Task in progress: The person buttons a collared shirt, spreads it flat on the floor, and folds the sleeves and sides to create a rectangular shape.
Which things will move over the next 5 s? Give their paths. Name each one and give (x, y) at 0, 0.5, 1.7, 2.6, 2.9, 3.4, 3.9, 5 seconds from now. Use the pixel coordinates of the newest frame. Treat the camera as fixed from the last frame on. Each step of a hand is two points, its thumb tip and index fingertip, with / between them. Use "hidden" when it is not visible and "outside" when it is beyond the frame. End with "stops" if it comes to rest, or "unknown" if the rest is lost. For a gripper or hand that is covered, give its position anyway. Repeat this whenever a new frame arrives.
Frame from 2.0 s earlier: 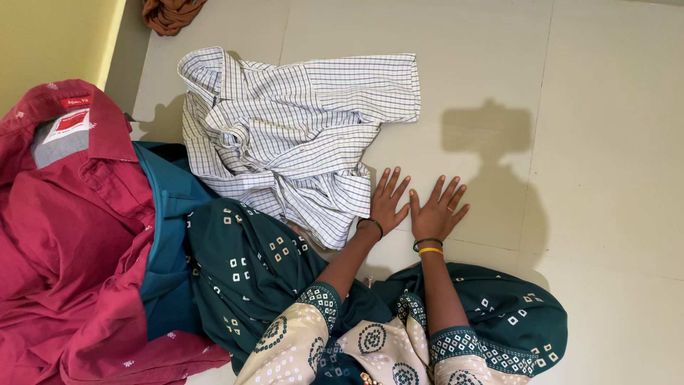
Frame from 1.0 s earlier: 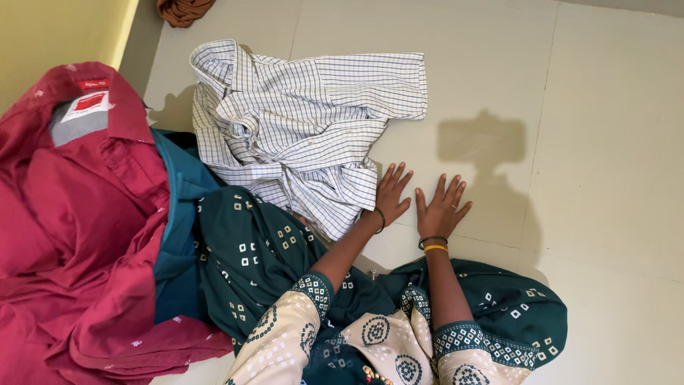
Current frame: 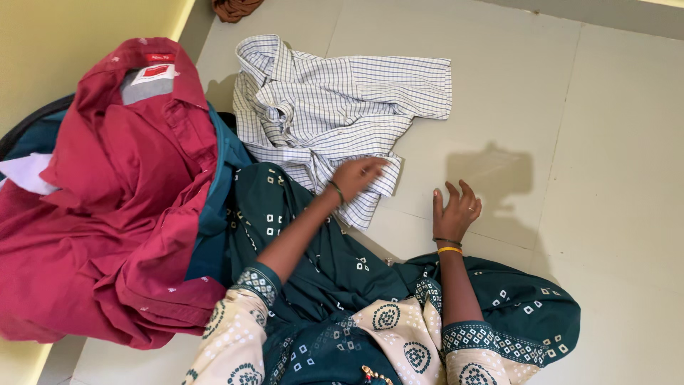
white checked collared shirt: (333, 120) (337, 120) (368, 138) stops
left hand: (378, 170)/(385, 165) (305, 142)/(300, 140) (393, 184)/(395, 182) (408, 201)/(406, 195) (402, 203)/(400, 196) (404, 206)/(399, 202) (401, 199)/(403, 197) (402, 200)/(404, 200)
right hand: (435, 192)/(448, 184) (434, 195)/(438, 190) (405, 205)/(416, 188) (425, 195)/(426, 191) (423, 196)/(427, 191) (405, 203)/(408, 200) (412, 200)/(411, 197) (410, 208)/(412, 203)

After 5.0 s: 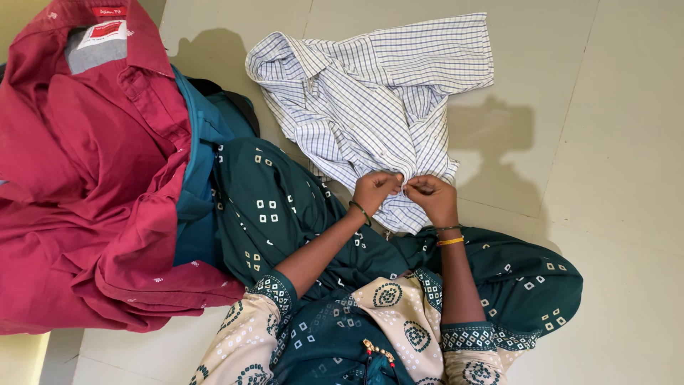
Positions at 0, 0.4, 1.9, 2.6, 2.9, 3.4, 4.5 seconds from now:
white checked collared shirt: (368, 109) (370, 109) (372, 109) (372, 109) (372, 110) (427, 100) (434, 102)
left hand: (399, 180)/(401, 180) (404, 180)/(402, 179) (399, 178)/(399, 177) (384, 169)/(384, 169) (359, 150)/(360, 141) (425, 133)/(421, 112) (377, 170)/(391, 164)
right hand: (407, 189)/(409, 183) (404, 184)/(409, 179) (408, 182)/(409, 177) (413, 187)/(405, 171) (417, 191)/(420, 186) (430, 189)/(440, 187) (425, 206)/(424, 187)

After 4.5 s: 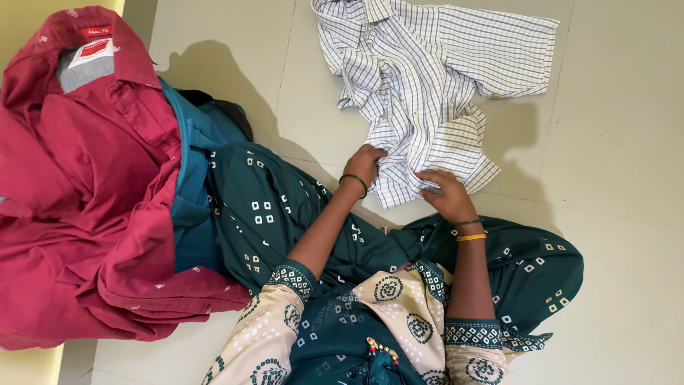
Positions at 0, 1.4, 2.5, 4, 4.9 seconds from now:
left hand: (372, 162)/(385, 155) (390, 177)/(389, 172) (394, 178)/(393, 178) (396, 175)/(395, 173) (397, 173)/(398, 172)
right hand: (421, 194)/(419, 175) (401, 183)/(402, 184) (405, 183)/(401, 180) (400, 181)/(401, 179) (407, 177)/(406, 175)

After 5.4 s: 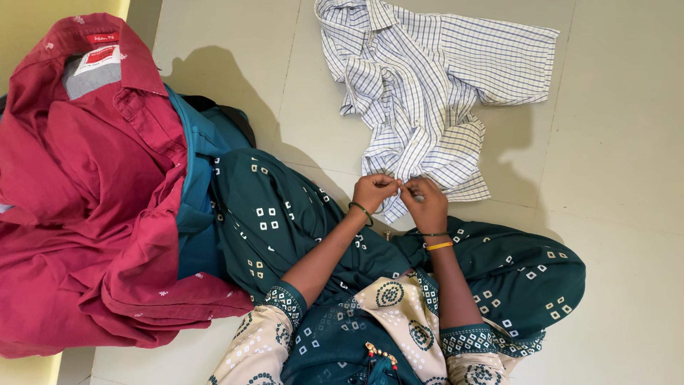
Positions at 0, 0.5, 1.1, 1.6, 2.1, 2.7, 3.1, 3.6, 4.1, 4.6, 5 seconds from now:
left hand: (400, 183)/(398, 185) (395, 180)/(396, 183) (380, 154)/(384, 158) (388, 187)/(394, 187) (398, 206)/(397, 198) (399, 195)/(395, 191) (398, 195)/(396, 191) (397, 189)/(394, 187) (398, 192)/(397, 190) (400, 187)/(393, 190) (403, 185)/(401, 191)
right hand: (403, 188)/(408, 185) (403, 188)/(406, 184) (407, 190)/(414, 177) (432, 193)/(436, 190) (408, 206)/(415, 201) (404, 196)/(407, 192) (406, 192)/(408, 190) (405, 196)/(405, 190) (406, 194)/(405, 188) (402, 194)/(405, 189) (416, 188)/(413, 185)

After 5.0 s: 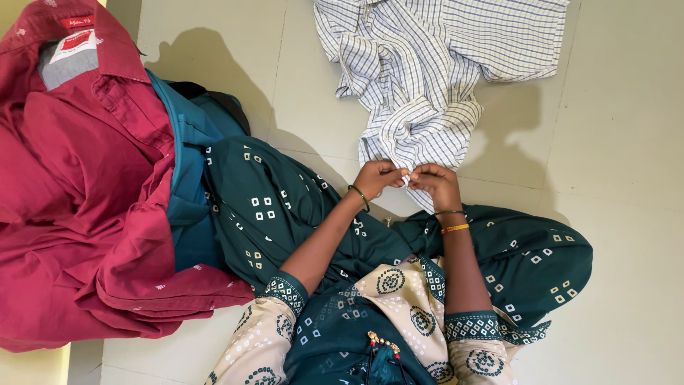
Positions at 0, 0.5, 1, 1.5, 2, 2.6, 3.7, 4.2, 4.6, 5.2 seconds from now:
white checked collared shirt: (422, 74) (425, 71) (426, 72) (429, 101) (434, 93) (435, 93) (425, 76) (433, 72) (425, 81) (444, 117)
left hand: (405, 172)/(403, 178) (410, 175)/(409, 168) (421, 196)/(423, 185) (395, 171)/(398, 174) (361, 102)/(320, 86) (344, 109)/(330, 100) (280, 105)/(298, 85) (304, 89)/(326, 86) (263, 91)/(281, 78) (170, 30)/(196, 17)
right hand: (418, 175)/(415, 172) (447, 159)/(446, 157) (486, 155)/(481, 153) (513, 218)/(509, 210) (504, 163)/(522, 158) (381, 179)/(409, 170) (454, 170)/(472, 152) (526, 160)/(539, 155) (554, 179)/(551, 178) (561, 224)/(555, 223)

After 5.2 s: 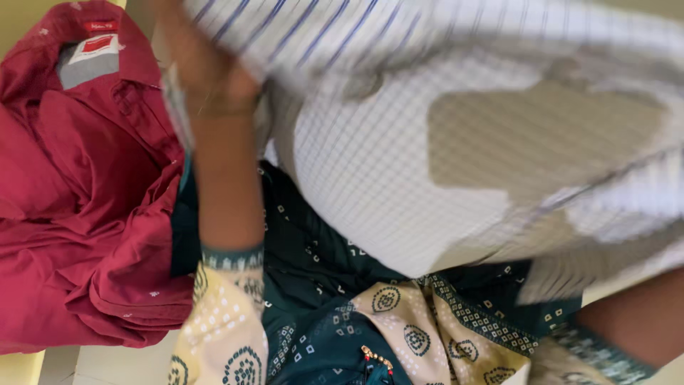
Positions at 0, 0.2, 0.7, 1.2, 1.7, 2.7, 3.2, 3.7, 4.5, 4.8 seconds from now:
white checked collared shirt: (449, 128) (455, 98) (426, 84) (425, 80) (420, 75) (430, 76) (487, 30) outside (453, 66) (450, 78)
left hand: (182, 40)/(208, 27) (288, 5)/(289, 2) (401, 125)/(384, 91) (381, 139)/(365, 95) (376, 141)/(386, 146) (278, 96)/(294, 89) outside (263, 10)/outside (310, 147)/(295, 149) (371, 148)/(350, 138)
right hand: (565, 236)/(558, 234) (592, 161)/(590, 157) (466, 184)/(478, 140) (589, 175)/(587, 169) (479, 178)/(484, 181) (564, 206)/(568, 177) (631, 87)/(648, 54) (607, 109)/(617, 94) (576, 186)/(577, 177) (545, 161)/(560, 158)

